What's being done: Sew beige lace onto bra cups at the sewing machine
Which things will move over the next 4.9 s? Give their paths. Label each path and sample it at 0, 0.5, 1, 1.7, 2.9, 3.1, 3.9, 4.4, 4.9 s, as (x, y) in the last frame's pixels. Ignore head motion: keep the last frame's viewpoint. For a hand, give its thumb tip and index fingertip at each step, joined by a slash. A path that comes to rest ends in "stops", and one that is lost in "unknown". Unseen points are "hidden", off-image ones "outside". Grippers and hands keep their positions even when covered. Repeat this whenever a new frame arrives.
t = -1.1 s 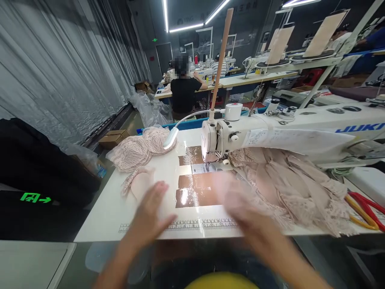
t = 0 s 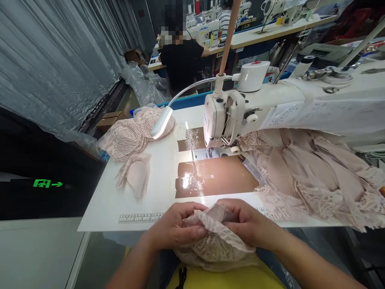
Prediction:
beige lace bra cup with oval pad: (214, 239) (211, 214) (208, 191) (197, 216) (206, 212) (208, 212) (194, 162) (199, 176) (197, 159)
left hand: (205, 236)/(211, 212) (206, 200)/(200, 214) (180, 204)/(203, 194) (193, 226)/(189, 193) (204, 198)/(203, 202) (208, 202)/(205, 200) (210, 168)/(208, 174) (211, 170)/(215, 169) (210, 161)/(213, 158)
right hand: (220, 230)/(215, 226) (225, 213)/(213, 202) (220, 189)/(218, 196) (203, 212)/(208, 213) (207, 195)/(212, 202) (209, 196)/(215, 203) (230, 164)/(224, 169) (223, 171)/(215, 173) (223, 166)/(213, 162)

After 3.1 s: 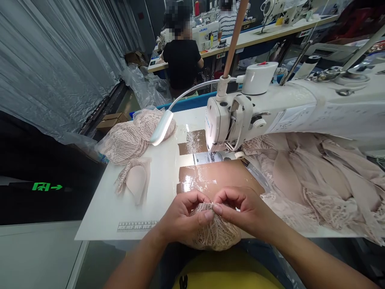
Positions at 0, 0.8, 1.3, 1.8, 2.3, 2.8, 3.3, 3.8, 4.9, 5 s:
beige lace bra cup with oval pad: (213, 228) (196, 168) (202, 183) (199, 164) (198, 161) (197, 162) (195, 158) (190, 166) (158, 203) (158, 203)
beige bra cup with lace overlay: (134, 180) (134, 180) (134, 180) (134, 180) (134, 180) (134, 180) (134, 180) (134, 180) (117, 205) (138, 228)
left hand: (212, 214)/(209, 210) (212, 173)/(211, 179) (214, 176)/(218, 174) (212, 166)/(216, 163) (215, 179)/(221, 179) (209, 165)/(215, 164) (205, 164)/(212, 157) (198, 168)/(197, 160) (102, 215)/(107, 225) (126, 227)/(125, 241)
right hand: (213, 205)/(219, 213) (234, 170)/(228, 175) (226, 176)/(218, 178) (226, 171)/(215, 166) (227, 168)/(216, 167) (227, 170)/(216, 169) (227, 169)/(214, 166) (223, 170)/(213, 166) (210, 212)/(199, 179) (191, 241)/(179, 192)

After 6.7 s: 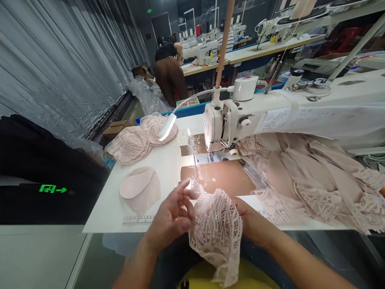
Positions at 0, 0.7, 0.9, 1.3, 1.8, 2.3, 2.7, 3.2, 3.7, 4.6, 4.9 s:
beige bra cup with lace overlay: (217, 229) (207, 209) (200, 210) (198, 206) (198, 202) (208, 212) (212, 211) (220, 212) (209, 221) (210, 219) (211, 217)
left hand: (192, 227)/(192, 182) (191, 202)/(196, 194) (187, 197)/(193, 188) (180, 194)/(192, 194) (175, 188)/(186, 198) (191, 195)/(194, 182) (185, 196)/(204, 191) (187, 230)/(187, 205) (204, 220)/(204, 219) (201, 202)/(202, 211) (206, 206)/(208, 206)
right hand: (213, 224)/(207, 221) (221, 187)/(223, 192) (219, 197)/(216, 204) (215, 212)/(219, 210) (215, 209)/(209, 205) (219, 200)/(220, 203) (225, 197)/(225, 199) (221, 202)/(224, 205) (210, 205)/(212, 213) (206, 195)/(209, 199) (208, 197)/(212, 205)

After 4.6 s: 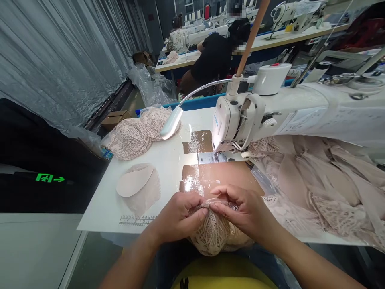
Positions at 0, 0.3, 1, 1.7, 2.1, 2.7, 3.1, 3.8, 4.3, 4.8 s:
beige bra cup with lace overlay: (215, 228) (217, 226) (193, 196) (200, 169) (203, 171) (201, 164) (198, 161) (205, 191) (210, 193) (204, 183)
left hand: (206, 210)/(206, 219) (213, 217)/(214, 215) (176, 173)/(173, 179) (223, 177)/(218, 183) (218, 169)/(221, 167) (215, 165)/(219, 163) (211, 161)/(216, 156) (205, 181)/(214, 174) (217, 177)/(220, 166) (208, 172)/(218, 160)
right hand: (213, 203)/(215, 206) (215, 205)/(219, 214) (237, 186)/(230, 186) (230, 175)/(222, 178) (228, 173)/(219, 169) (232, 171)/(219, 168) (232, 172)/(218, 167) (231, 171)/(221, 172) (228, 173)/(221, 171) (230, 171)/(219, 168)

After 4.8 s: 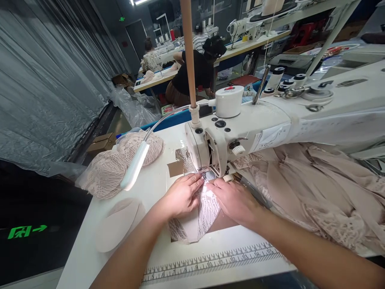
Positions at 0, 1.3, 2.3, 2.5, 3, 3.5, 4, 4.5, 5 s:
beige bra cup with lace overlay: (196, 211) (183, 202) (183, 203) (184, 205) (185, 205) (184, 193) (180, 187) stops
left hand: (197, 197)/(205, 180) (206, 213)/(212, 208) (205, 210)/(211, 201) (200, 202)/(208, 191) (197, 200)/(207, 187) (194, 192)/(203, 178) (199, 194)/(208, 186) (195, 186)/(204, 178) (193, 184)/(201, 176)
right hand: (219, 191)/(208, 189) (239, 216)/(217, 211) (236, 211)/(219, 210) (237, 211)/(220, 210) (234, 209)/(222, 211) (223, 196)/(218, 200) (218, 190)/(211, 189) (219, 186)/(207, 183) (220, 187)/(206, 183)

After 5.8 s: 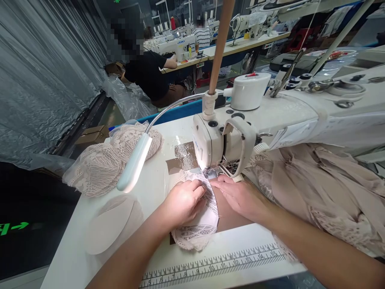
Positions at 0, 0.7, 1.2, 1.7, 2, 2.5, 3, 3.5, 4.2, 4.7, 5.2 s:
beige bra cup with lace overlay: (194, 212) (194, 206) (192, 204) (190, 198) (190, 194) (187, 189) (186, 188) (187, 188) (187, 186) (187, 185) (183, 184)
left hand: (205, 199)/(205, 195) (203, 197)/(207, 190) (205, 197)/(210, 189) (198, 194)/(207, 183) (198, 192)/(208, 183) (201, 191)/(207, 181) (200, 192)/(205, 182) (202, 197)/(203, 195) (198, 197)/(209, 188) (203, 198)/(209, 185) (204, 196)/(208, 185)
right hand: (224, 187)/(210, 185) (220, 189)/(210, 188) (220, 191)/(209, 189) (219, 188)/(208, 185) (218, 187)/(208, 185) (219, 188)/(208, 185) (219, 186)/(206, 182) (221, 187)/(208, 186) (219, 192)/(209, 193) (221, 189)/(209, 187) (222, 188)/(208, 184)

